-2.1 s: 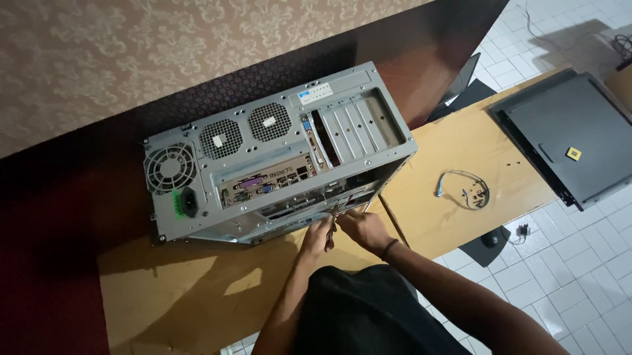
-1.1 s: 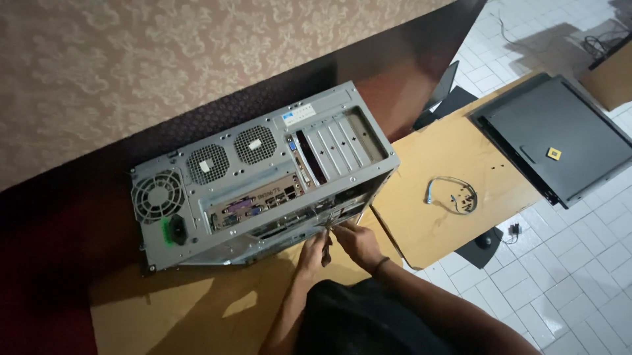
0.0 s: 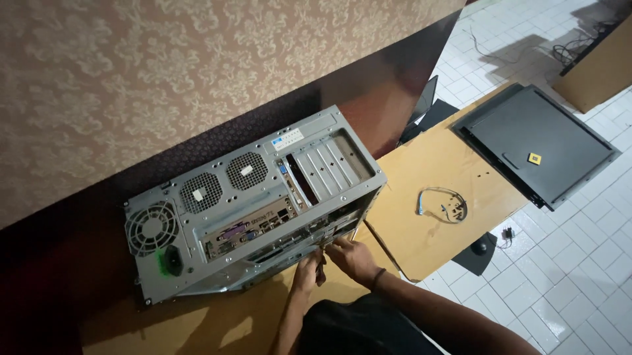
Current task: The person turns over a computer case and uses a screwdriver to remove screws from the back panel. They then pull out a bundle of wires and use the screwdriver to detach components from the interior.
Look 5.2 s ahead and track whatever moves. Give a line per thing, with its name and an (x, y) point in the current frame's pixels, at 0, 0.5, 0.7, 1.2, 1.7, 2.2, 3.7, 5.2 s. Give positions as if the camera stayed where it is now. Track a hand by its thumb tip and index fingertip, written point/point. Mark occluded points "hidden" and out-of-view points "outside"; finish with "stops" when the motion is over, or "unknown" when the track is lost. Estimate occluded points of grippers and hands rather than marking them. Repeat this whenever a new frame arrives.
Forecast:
left hand: (319, 249)/(323, 268) (318, 248)/(321, 267) (319, 248)/(323, 265) (319, 248)/(323, 266) (320, 247)/(322, 267) (319, 251)/(322, 270) (323, 252)/(324, 255) (317, 251)/(320, 256)

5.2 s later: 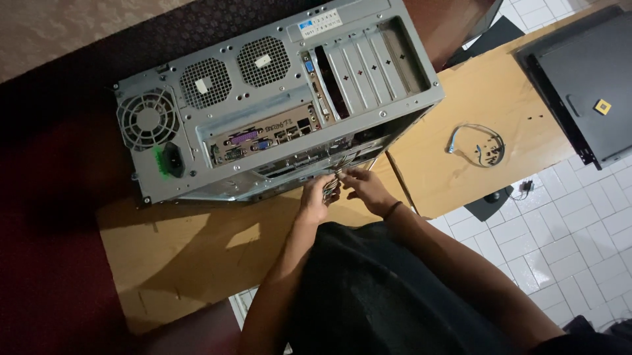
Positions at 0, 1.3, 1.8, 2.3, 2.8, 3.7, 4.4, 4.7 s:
left hand: (333, 175)/(335, 180) (338, 174)/(340, 183) (342, 175)/(341, 185) (346, 174)/(343, 184) (349, 178)/(349, 185) (326, 188)/(326, 196) (341, 184)/(340, 182) (330, 176)/(321, 179)
right hand: (339, 176)/(339, 175) (346, 175)/(345, 184) (344, 178)/(346, 183) (346, 179)/(349, 182) (377, 217)/(380, 222) (382, 210)/(384, 213) (338, 174)/(343, 175) (339, 167)/(346, 172)

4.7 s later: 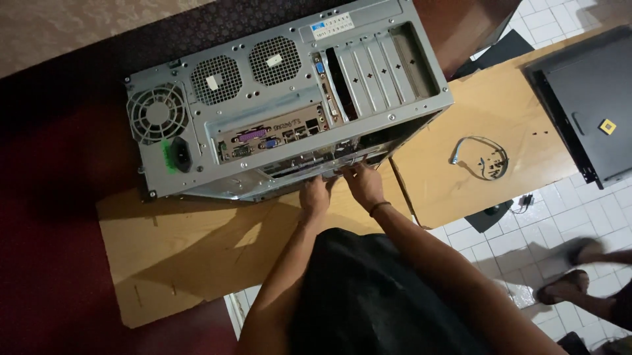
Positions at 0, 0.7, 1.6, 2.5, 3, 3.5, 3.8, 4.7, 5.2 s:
grey metal computer case: (286, 109) (286, 109) (286, 109) (273, 75) (289, 159) (281, 179) (265, 158) (262, 151) (262, 151)
black-handled screwdriver: (377, 168) (377, 168) (377, 168) (377, 168) (377, 168) (377, 168) (377, 168) (377, 168) (371, 98)
left hand: (332, 177)/(324, 180) (333, 199)/(321, 187) (331, 210)/(320, 190) (148, 157)/(131, 150) (172, 255)/(202, 277) (234, 303)/(247, 300) (222, 271)/(223, 263) (227, 288)/(223, 287) (177, 191)/(174, 187)
right hand: (342, 168)/(349, 173) (341, 175)/(341, 178) (331, 177)/(333, 180) (432, 50)/(413, 41) (459, 161)/(441, 145) (418, 226)/(397, 222) (386, 198)/(378, 212) (357, 124)/(363, 143) (364, 136)/(366, 136)

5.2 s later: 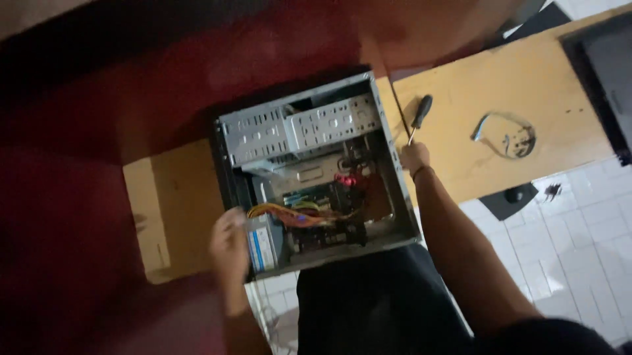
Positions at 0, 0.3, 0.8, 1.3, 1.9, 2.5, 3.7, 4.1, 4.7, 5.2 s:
black-handled screwdriver: (418, 122) (445, 143) (506, 204) (488, 187) (473, 180) (447, 160) (289, 169) (320, 175) (344, 166) (406, 160)
bundle of multicoloured power cables: (296, 217) (296, 217) (299, 231) (301, 226) (298, 221) (298, 224) (304, 199) (300, 199) (303, 202) (285, 203)
left hand: (247, 220)/(240, 212) (363, 176)/(344, 159) (354, 235)/(339, 219) (364, 178)/(341, 167) (371, 154)/(348, 154) (333, 242)/(318, 221) (298, 176)/(300, 186) (287, 169)/(288, 180) (285, 173)/(282, 178) (327, 180)/(329, 168)
right hand: (407, 158)/(408, 158) (465, 161)/(467, 163) (518, 159)/(506, 177) (472, 196)/(456, 218) (466, 214)/(455, 198) (434, 184)/(429, 176) (320, 176)/(324, 170) (346, 184)/(349, 179) (359, 182)/(360, 178) (400, 180)/(400, 176)

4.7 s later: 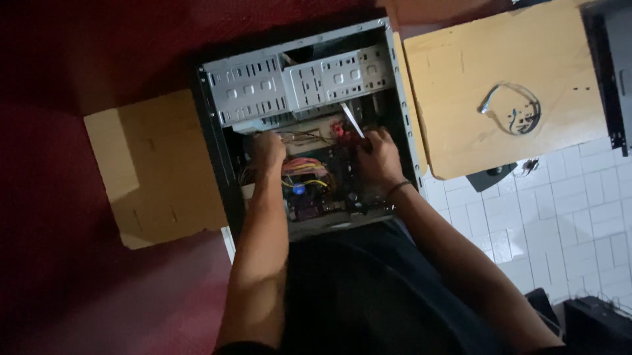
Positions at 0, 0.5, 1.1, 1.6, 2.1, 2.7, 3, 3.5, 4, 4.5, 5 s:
black-handled screwdriver: (360, 134) (426, 140) (426, 139) (429, 139) (429, 147) (427, 139) (428, 139) (428, 139) (426, 137) stops
bundle of multicoloured power cables: (296, 166) (278, 168) (280, 172) (278, 171) (283, 178) (279, 172) (286, 170) stops
left hand: (277, 133)/(273, 139) (325, 144)/(328, 130) (326, 146)/(324, 146) (319, 149)/(304, 144) (333, 156)/(322, 158) (343, 161)/(328, 160) (344, 162)/(337, 159) (345, 169)/(340, 149) (344, 194)/(342, 151) (340, 186)/(341, 153) (348, 200)/(347, 160)
right hand: (360, 148)/(362, 143) (408, 148)/(409, 144) (409, 145)/(410, 141) (411, 146)/(411, 142) (411, 147)/(411, 144) stops

